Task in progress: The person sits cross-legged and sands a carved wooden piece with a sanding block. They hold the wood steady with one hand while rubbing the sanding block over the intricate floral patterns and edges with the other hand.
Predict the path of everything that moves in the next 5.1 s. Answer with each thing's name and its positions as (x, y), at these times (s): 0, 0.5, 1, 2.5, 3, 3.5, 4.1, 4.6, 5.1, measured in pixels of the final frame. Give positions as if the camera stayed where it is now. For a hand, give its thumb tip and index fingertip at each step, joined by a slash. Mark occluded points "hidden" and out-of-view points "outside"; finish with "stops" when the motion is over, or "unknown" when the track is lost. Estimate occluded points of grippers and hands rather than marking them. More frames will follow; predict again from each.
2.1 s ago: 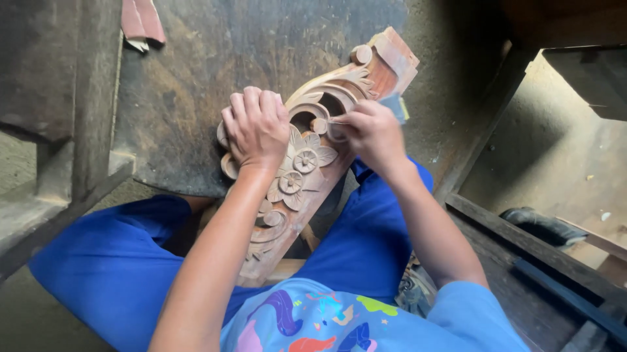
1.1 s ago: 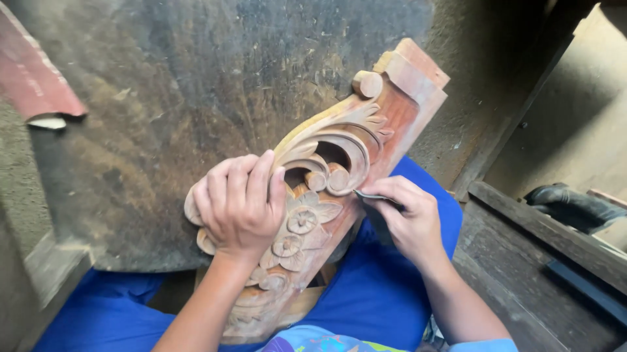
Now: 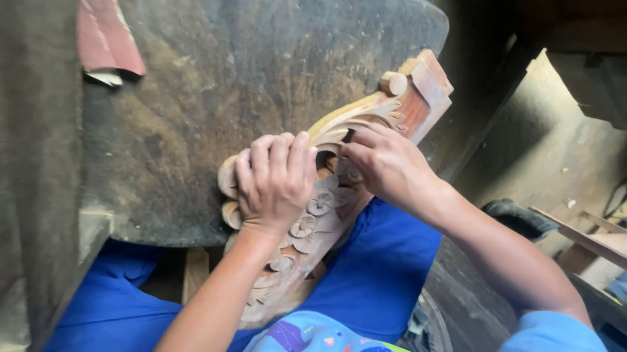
carved wooden floral panel: (308, 205) (308, 208) (319, 219) (358, 185) (351, 170) (345, 196) (330, 181) (344, 202) (335, 186)
folded grey sanding pad: hidden hidden (408, 236) (449, 286) (440, 250) (424, 258) (416, 255) (409, 256) (404, 262)
left hand: (313, 150)/(303, 132) (316, 152)/(304, 137) (320, 155)/(309, 139) (270, 233)/(320, 215) (258, 217)/(316, 200) (304, 233)/(277, 209) (249, 184)/(173, 157) (249, 244)/(203, 211) (244, 215)/(218, 177)
right hand: (348, 155)/(353, 160) (351, 160)/(365, 164) (363, 186)/(361, 184) (460, 271)/(469, 269) (456, 235)/(461, 232) (440, 242)/(443, 239) (433, 239)/(436, 240) (425, 237)/(428, 239) (413, 238)/(418, 238)

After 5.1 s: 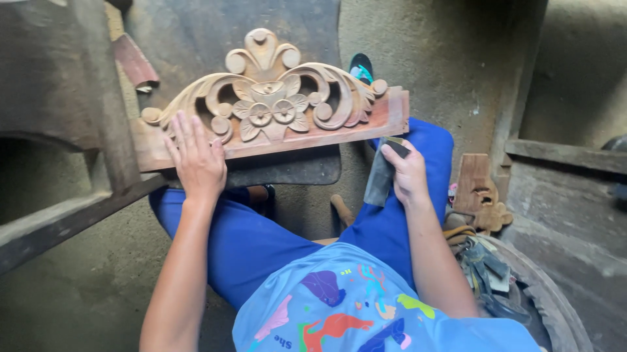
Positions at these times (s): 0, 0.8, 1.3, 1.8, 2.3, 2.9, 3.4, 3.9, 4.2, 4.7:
folded grey sanding pad: (384, 170) (356, 127) (360, 95) (350, 71) (359, 76) (372, 110) (393, 134) (389, 179) (373, 200) (353, 198)
left hand: (218, 141)/(195, 119) (271, 64)/(237, 45) (272, 64)/(240, 46) (273, 67)/(241, 48) (274, 69)/(241, 46) (274, 67)/(241, 46) (275, 66)/(243, 49) (379, 183)/(388, 171) (356, 207)/(372, 198) (336, 197)/(345, 200)
right hand: (382, 146)/(389, 145) (352, 102)/(360, 106) (360, 95)/(360, 93) (347, 68)/(353, 70) (356, 72)/(362, 75) (387, 123)/(369, 103) (405, 115)/(403, 122) (404, 167)/(411, 158) (383, 214)/(388, 185) (349, 199)/(360, 192)

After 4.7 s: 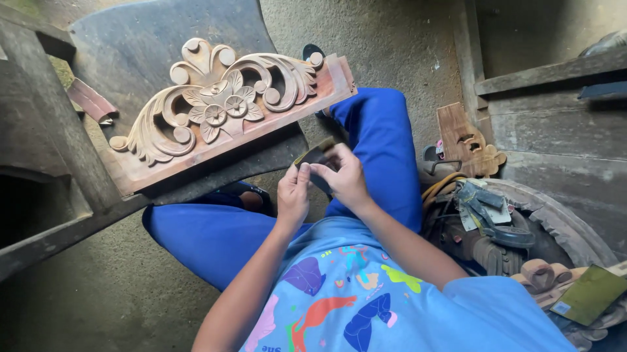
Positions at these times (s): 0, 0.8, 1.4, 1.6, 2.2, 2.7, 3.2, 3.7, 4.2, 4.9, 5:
folded grey sanding pad: (317, 164) (306, 93) (302, 106) (300, 106) (304, 111) (302, 78) (295, 61) (305, 69) (303, 64) (341, 75) (334, 76)
left hand: (302, 168)/(313, 170) (246, 72)/(228, 59) (240, 74)/(224, 55) (241, 74)/(224, 55) (239, 73)/(223, 55) (242, 75)/(225, 55) (239, 69)/(224, 53) (240, 65)/(225, 48) (244, 68)/(229, 50) stops
right hand: (313, 165)/(322, 157) (301, 81)/(312, 81) (298, 88)/(304, 87) (298, 87)/(309, 93) (294, 95)/(303, 94) (290, 63)/(296, 63) (281, 53)/(285, 50) (290, 60)/(294, 56) (290, 60)/(297, 56) (326, 66)/(327, 56) (322, 67)/(322, 60)

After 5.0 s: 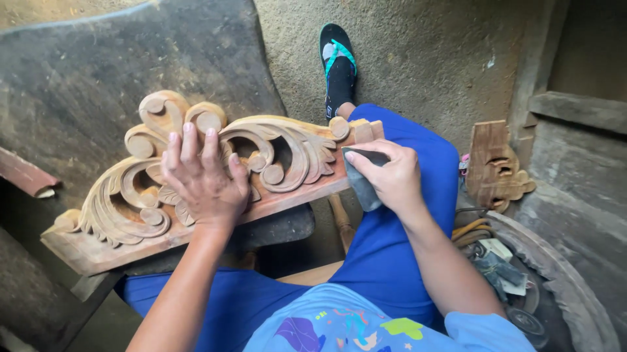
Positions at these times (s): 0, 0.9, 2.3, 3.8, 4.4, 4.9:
carved wooden floral panel: (201, 180) (181, 192) (181, 190) (190, 189) stops
folded grey sanding pad: (363, 177) (313, 159) (326, 195) (366, 186) (365, 165) (373, 188)
left hand: (235, 156)/(211, 129) (226, 159)/(201, 134) (226, 156)/(198, 130) (229, 162)/(203, 138) stops
right hand: (348, 156)/(349, 148) (300, 151)/(308, 150) (318, 170)/(324, 167) (351, 162)/(373, 173) (347, 144)/(365, 147) (367, 166)/(381, 167)

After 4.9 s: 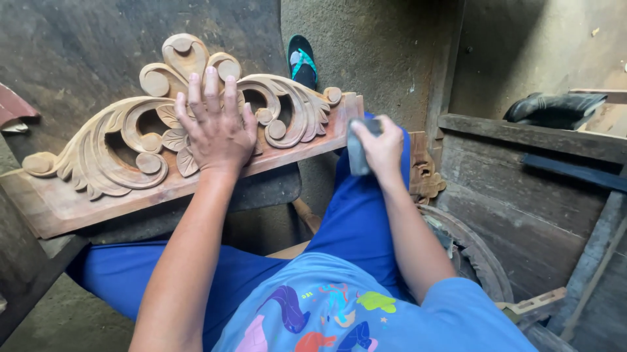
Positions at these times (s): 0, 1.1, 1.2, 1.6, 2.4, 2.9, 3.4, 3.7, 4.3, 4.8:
carved wooden floral panel: (206, 131) (204, 130) (206, 129) (205, 130) (204, 140) (218, 188) (218, 188) (213, 137) (214, 120) (213, 121)
folded grey sanding pad: (360, 145) (342, 129) (344, 127) (342, 126) (354, 120) (361, 189) (378, 147) (341, 141) (341, 131) (340, 120)
left hand: (246, 106)/(231, 80) (247, 107)/(229, 81) (249, 106)/(231, 77) (246, 107)/(230, 79) (251, 123)/(238, 103) outside outside (274, 111)/(249, 79) (259, 67)/(217, 36) (258, 65)/(218, 35)
right hand: (355, 126)/(366, 128) (339, 107)/(347, 108) (346, 104)/(352, 111) (345, 103)/(353, 108) (354, 98)/(360, 103) (349, 185)/(360, 172) (380, 147)/(377, 137) (332, 147)/(319, 127) (337, 139)/(317, 120) (336, 129)/(317, 107)

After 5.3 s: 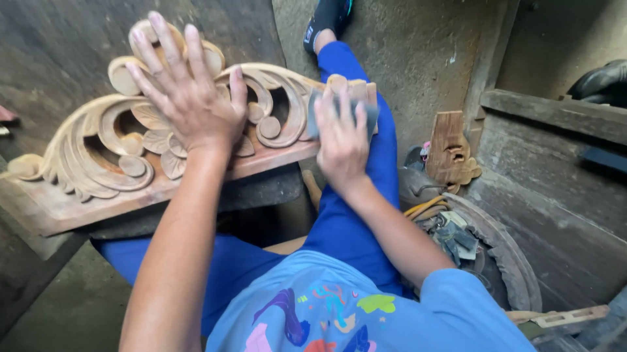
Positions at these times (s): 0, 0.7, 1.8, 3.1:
carved wooden floral panel: (191, 129) (192, 129) (186, 134) (174, 141)
folded grey sanding pad: (341, 115) (343, 114) (354, 111) (345, 82)
right hand: (331, 129)/(317, 100) (337, 128)/(319, 98) (342, 107)/(354, 90) (326, 66)/(343, 63)

